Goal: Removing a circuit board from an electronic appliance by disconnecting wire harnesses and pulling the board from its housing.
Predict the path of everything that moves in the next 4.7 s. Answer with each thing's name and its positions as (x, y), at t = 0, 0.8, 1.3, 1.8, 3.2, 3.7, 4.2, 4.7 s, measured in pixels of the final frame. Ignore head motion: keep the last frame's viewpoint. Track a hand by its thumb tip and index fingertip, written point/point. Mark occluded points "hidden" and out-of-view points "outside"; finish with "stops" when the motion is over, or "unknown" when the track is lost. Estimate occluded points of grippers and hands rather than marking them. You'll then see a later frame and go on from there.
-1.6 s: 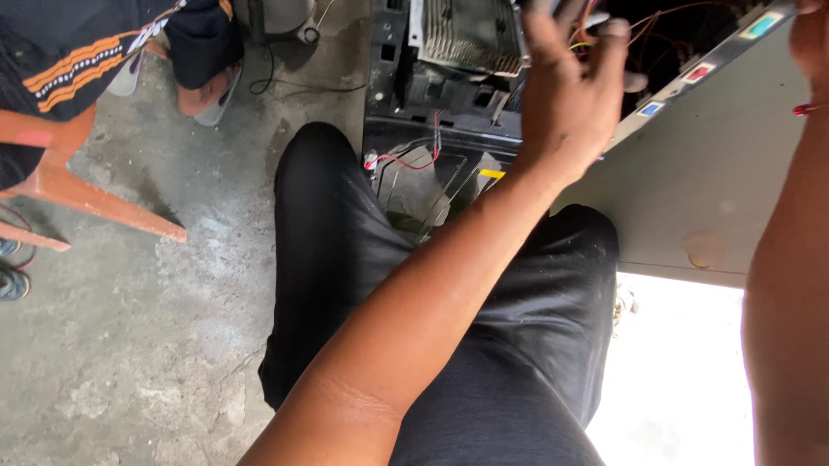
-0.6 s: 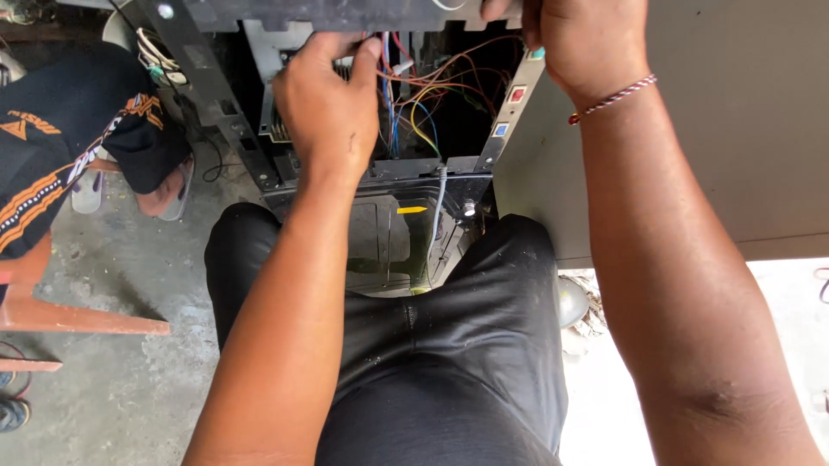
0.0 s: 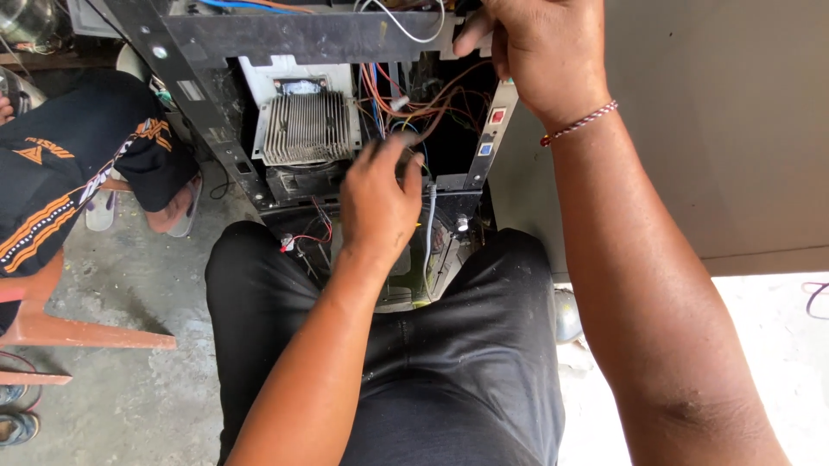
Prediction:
green and yellow circuit board: hidden outside outside outside outside outside (332, 110) (402, 154)
small flat metal bracket: hidden outside outside outside hidden hidden (449, 198) (491, 182)
red, white and black wire harness: (408, 18) (425, 1) (426, 2) outside outside outside outside (430, 28)
left hand: (418, 159)/(413, 138) (430, 190)/(409, 181) (444, 143)/(404, 75) (432, 137)/(374, 68) outside (313, 26)/outside (334, 176)/(293, 78) (416, 231)/(389, 178)
right hand: (506, 32)/(467, 52) outside/(526, 13) outside/(499, 14) outside/(530, 9) outside (390, 16)/outside (468, 181)/(464, 166) (461, 180)/(428, 181)

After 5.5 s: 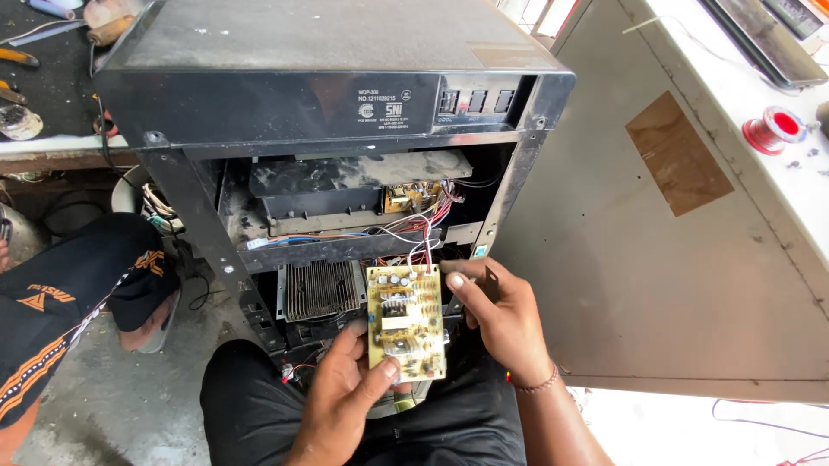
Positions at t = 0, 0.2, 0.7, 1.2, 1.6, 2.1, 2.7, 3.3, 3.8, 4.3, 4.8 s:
green and yellow circuit board: (407, 324) (415, 321) (429, 310) (442, 315) (419, 328) (415, 331) (436, 327) (463, 325) (436, 324) (443, 320) (448, 323)
small flat metal bracket: (488, 283) (482, 263) (492, 257) (513, 263) (485, 272) (490, 265) hidden hidden hidden hidden hidden
red, white and black wire harness: (426, 233) (427, 229) (425, 220) (442, 222) (438, 229) (437, 231) (443, 228) (473, 212) (455, 220) stops
left hand: (396, 365)/(392, 322) (411, 368)/(398, 322) (427, 356)/(423, 311) (432, 358)/(433, 318) (414, 371)/(410, 332) (401, 364)/(396, 324) (425, 392)/(403, 326) (486, 243)/(479, 214) (465, 239)/(444, 225) (451, 224)/(455, 217) (454, 232)/(454, 215)
right hand: (455, 277)/(444, 271) (441, 260)/(439, 250) (453, 257)/(452, 256) (477, 267)/(475, 265) (451, 270)/(440, 267) (453, 262)/(451, 251) (452, 328)/(439, 309) (470, 327)/(453, 305) (440, 332)/(427, 315) (454, 326)/(436, 310) (457, 327)/(439, 315)

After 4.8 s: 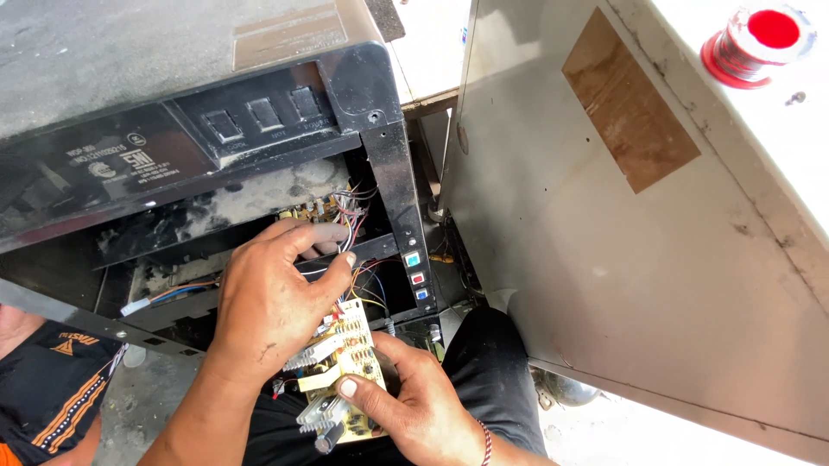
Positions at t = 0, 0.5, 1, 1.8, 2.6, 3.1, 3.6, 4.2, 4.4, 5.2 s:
green and yellow circuit board: (339, 373) (341, 371) (344, 371) (353, 382) (395, 365) (383, 370) (375, 366) (378, 366) (374, 376) (357, 385)
red, white and black wire harness: (350, 237) (350, 236) (351, 238) (346, 258) (374, 255) (377, 234) (377, 225) (370, 235) (365, 248) (304, 287)
left hand: (343, 258)/(349, 235) (339, 254)/(353, 228) (342, 254)/(355, 219) (327, 260)/(340, 242) (369, 249)/(361, 247) (380, 244)/(372, 220) (372, 241)/(374, 208) (370, 246)/(369, 209) (359, 261)/(364, 224) (283, 302)/(292, 288)
right hand: (342, 381)/(337, 359) (345, 381)/(341, 353) (349, 379)/(345, 356) (357, 395)/(350, 353) (402, 376)/(392, 341) (387, 377)/(382, 347) (375, 375)/(372, 347) (383, 375)/(378, 342) (377, 387)/(373, 354) (369, 385)/(360, 363)

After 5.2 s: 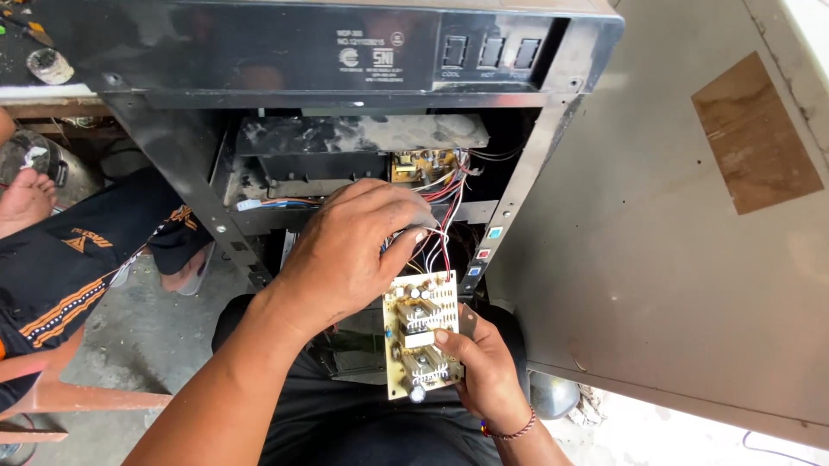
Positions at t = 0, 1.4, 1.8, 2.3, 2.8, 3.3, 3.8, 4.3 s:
green and yellow circuit board: (422, 334) (359, 245) (362, 240) (356, 243) (355, 240) (362, 240) stops
small flat metal bracket: hidden (503, 279) (480, 260) (462, 255) (442, 252) (450, 268) (445, 287) (446, 289)
red, white and black wire harness: (443, 223) (426, 194) (429, 188) (420, 187) (417, 183) (425, 191) (435, 196) (437, 196)
left hand: (419, 232)/(430, 222) (353, 270)/(361, 208) (354, 267)/(355, 222) (357, 268)/(349, 220) (355, 270)/(357, 210) (365, 271)/(355, 224) (372, 273)/(363, 225) (372, 273)/(361, 223)
right hand: (437, 336)/(425, 316) (463, 271)/(466, 240) (439, 233)/(447, 201) (428, 232)/(435, 200) (403, 232)/(400, 202) (413, 249)/(417, 224) (410, 271)/(423, 228) (418, 274)/(427, 228)

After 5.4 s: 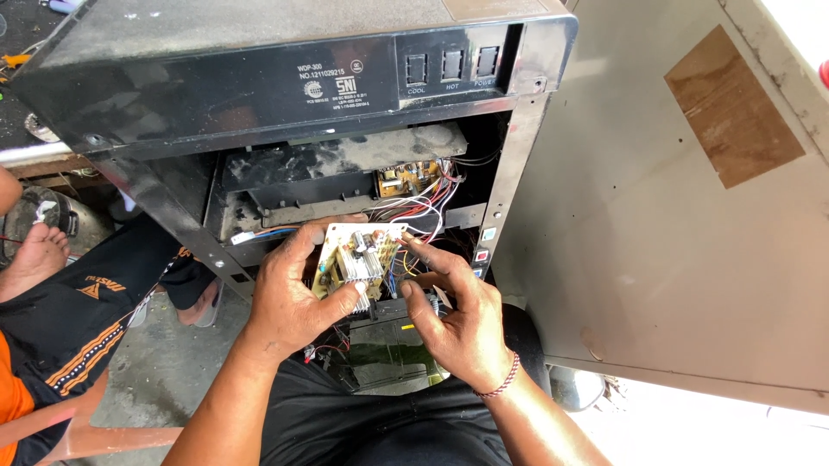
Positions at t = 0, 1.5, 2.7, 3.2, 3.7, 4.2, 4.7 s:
green and yellow circuit board: (358, 261) (359, 263) (345, 265) stops
red, white and black wire harness: (420, 207) (422, 208) (395, 209) (387, 214) (392, 209) stops
left hand: (364, 290)/(349, 242) (364, 292)/(348, 243) (353, 292)/(335, 246) (345, 284)/(333, 242) (353, 281)/(335, 240) stops

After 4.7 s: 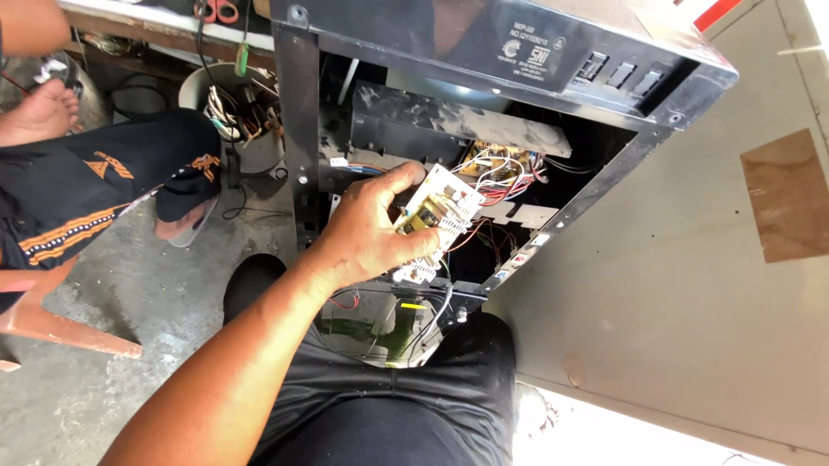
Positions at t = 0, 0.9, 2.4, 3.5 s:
red, white and black wire harness: (505, 181) (518, 182) (526, 187) (529, 183)
right hand: (698, 355)/(672, 363) (495, 218)/(508, 198) (489, 222)/(488, 185) (480, 208)/(484, 212)

